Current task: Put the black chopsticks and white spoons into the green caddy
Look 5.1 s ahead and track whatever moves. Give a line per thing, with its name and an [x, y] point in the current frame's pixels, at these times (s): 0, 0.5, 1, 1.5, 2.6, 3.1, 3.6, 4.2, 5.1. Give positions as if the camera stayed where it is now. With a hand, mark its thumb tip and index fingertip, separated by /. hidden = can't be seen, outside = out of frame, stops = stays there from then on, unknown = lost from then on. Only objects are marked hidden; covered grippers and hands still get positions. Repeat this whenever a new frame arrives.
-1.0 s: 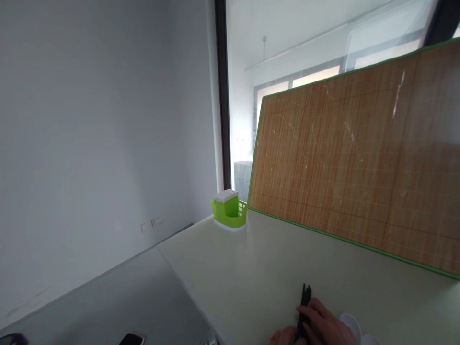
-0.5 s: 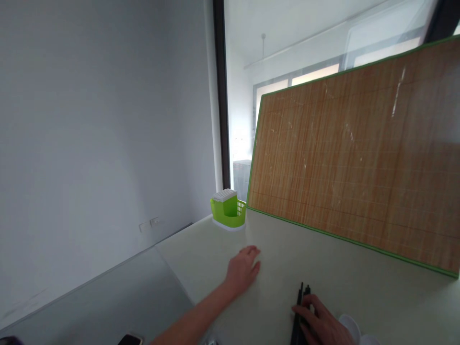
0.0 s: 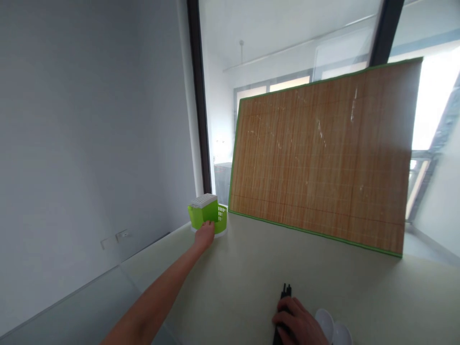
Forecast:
green utensil caddy: [208, 217] [240, 233] [314, 261] [320, 263] stops
pair of black chopsticks: hidden hidden hidden hidden [276, 336] [270, 323] [250, 287] [274, 284] [270, 209]
left hand: [219, 231]/[216, 225] [256, 244]/[258, 244] [352, 294]/[350, 292] [302, 298]/[308, 289] [280, 319]/[273, 316] [268, 309]/[264, 303] [250, 288]/[255, 286] [280, 268]/[283, 265] [274, 216]/[275, 212]

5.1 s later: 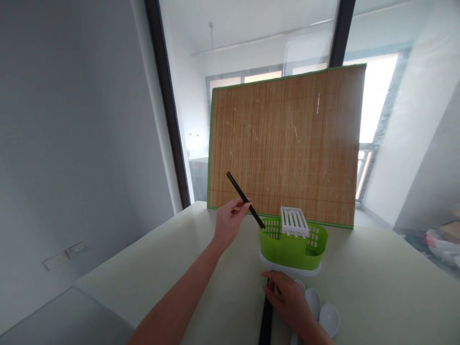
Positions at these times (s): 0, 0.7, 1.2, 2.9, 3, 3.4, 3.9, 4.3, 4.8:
pair of black chopsticks: [246, 200] [278, 217] stops
pair of black chopsticks: hidden hidden [267, 309] [249, 290] [245, 286] [242, 273] [254, 261] [261, 266] [260, 269]
left hand: [251, 206]/[252, 203] [275, 219]/[276, 215] [262, 265]/[261, 264] [254, 292]/[255, 297] [251, 288]/[251, 292] [247, 258]/[250, 253] [254, 257]/[255, 252] [260, 272]/[264, 263] [263, 273]/[266, 270]
right hand: [268, 289]/[262, 277] [268, 288]/[262, 287] [272, 285]/[267, 285] [274, 284]/[271, 285] [274, 283]/[271, 285] [261, 310]/[255, 303] [259, 306]/[254, 283] [261, 298]/[260, 302] [261, 304]/[259, 306]

